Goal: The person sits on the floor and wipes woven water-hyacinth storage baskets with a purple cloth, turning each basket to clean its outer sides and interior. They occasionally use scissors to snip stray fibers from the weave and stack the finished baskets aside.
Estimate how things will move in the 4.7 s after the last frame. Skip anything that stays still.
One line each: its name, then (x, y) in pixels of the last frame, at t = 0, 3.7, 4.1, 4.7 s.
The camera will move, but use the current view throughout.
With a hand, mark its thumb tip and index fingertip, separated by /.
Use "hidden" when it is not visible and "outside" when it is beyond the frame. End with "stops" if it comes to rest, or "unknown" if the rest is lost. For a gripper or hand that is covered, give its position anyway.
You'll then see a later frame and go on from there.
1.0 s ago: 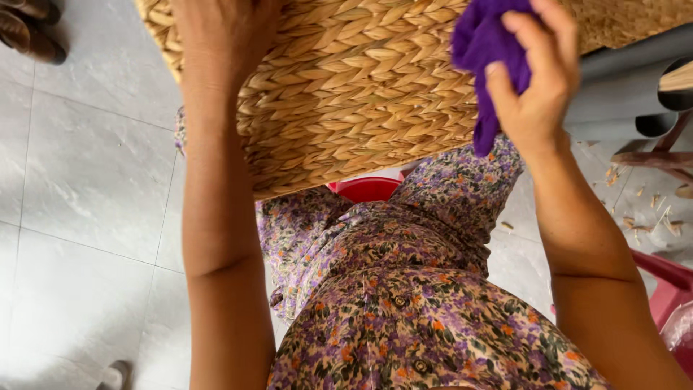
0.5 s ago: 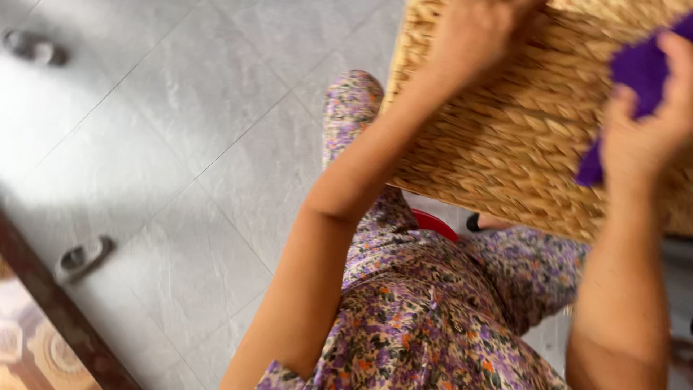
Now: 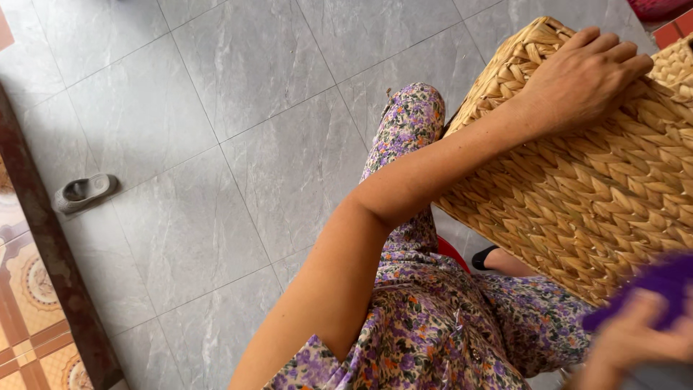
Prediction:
woven water-hyacinth basket: (585, 173) hidden (596, 209) (620, 215)
purple cloth: (650, 290) (576, 267) (535, 226) (500, 200)
right hand: (631, 292)/(661, 284) (526, 268)/(541, 257) (481, 253)/(503, 232) (449, 214)/(458, 191)

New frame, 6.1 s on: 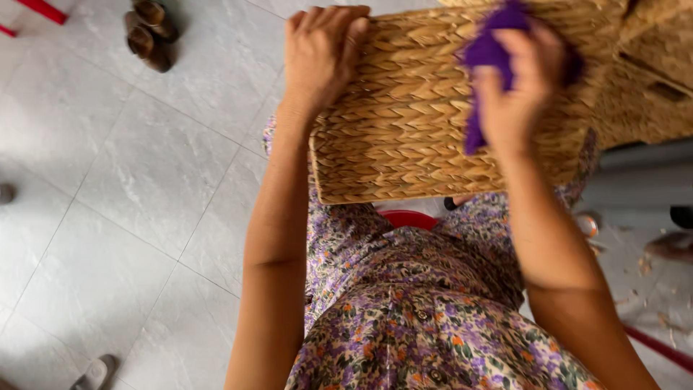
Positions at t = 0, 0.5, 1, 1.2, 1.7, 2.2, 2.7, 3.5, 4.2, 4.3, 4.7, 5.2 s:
woven water-hyacinth basket: (455, 103) (447, 116) (441, 126) (447, 130) (477, 121) (469, 169) (458, 132) (455, 130) (419, 106) (419, 103) (428, 106) (418, 101)
purple cloth: (504, 60) (535, 85) (555, 102) (627, 103) (658, 182) (649, 153) (640, 121) (437, 165) (499, 138) (469, 143) (394, 161) (471, 142)

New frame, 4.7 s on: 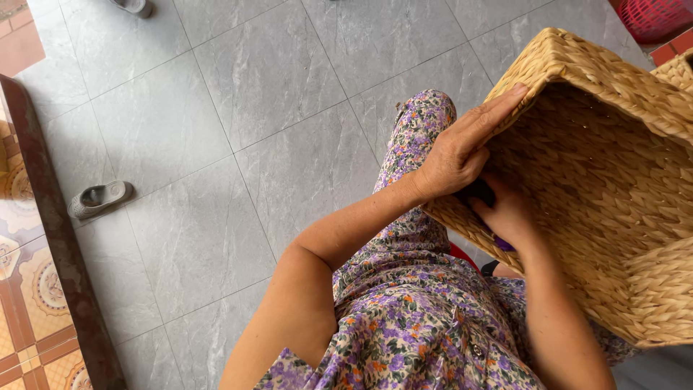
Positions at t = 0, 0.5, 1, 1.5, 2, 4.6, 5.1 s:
woven water-hyacinth basket: (590, 184) (588, 175) (595, 212) (573, 230) (546, 227) (596, 209) (594, 216)
purple cloth: (485, 206) (558, 238) (523, 229) (491, 205) (579, 261) (638, 208) (541, 144)
left hand: (475, 144)/(517, 95) (479, 140)/(521, 91) (456, 153)/(485, 112) (443, 148)/(466, 104) (435, 152)/(454, 111) (459, 145)/(498, 97) (454, 144)/(491, 96)
right hand: (472, 197)/(478, 172) (555, 236)/(566, 223) (520, 232)/(524, 208) (456, 210)/(463, 190) (583, 268)/(601, 251) (659, 201)/outside (518, 170)/(513, 151)

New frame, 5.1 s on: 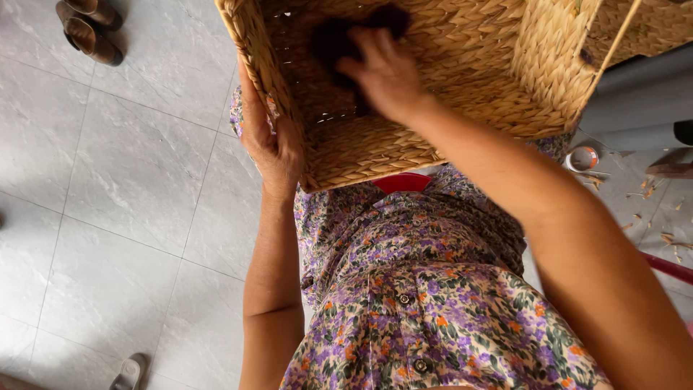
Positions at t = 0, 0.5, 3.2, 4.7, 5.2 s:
woven water-hyacinth basket: (422, 76) (414, 83) (411, 66) (405, 87) (407, 86)
purple cloth: (349, 46) (416, 42) (409, 84) stops
left hand: (274, 119)/(245, 63) (276, 122)/(249, 66) (251, 132)/(218, 81) (379, 16)/(374, 33) unknown
right hand: (361, 76)/(342, 67) (416, 84)/(407, 55) (654, 1)/outside (480, 94)/(487, 56) (471, 93)/(474, 53)

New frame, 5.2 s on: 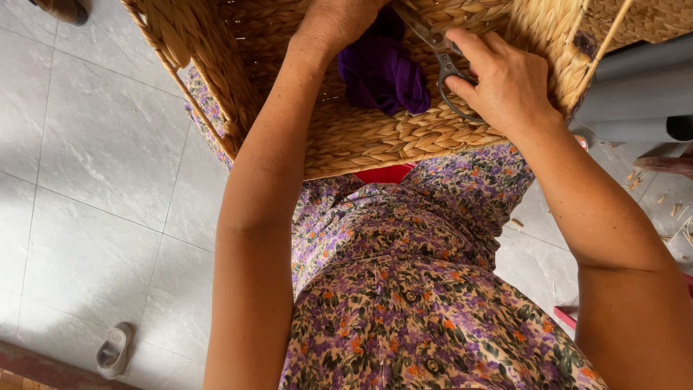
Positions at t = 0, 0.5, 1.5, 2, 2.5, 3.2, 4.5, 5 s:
woven water-hyacinth basket: (380, 69) (383, 68) (335, 30) (374, 42) (384, 50) (403, 40) (398, 44) (403, 53)
purple cloth: (382, 71) (382, 71) (382, 71) (382, 71) (382, 71) outside outside (293, 70)

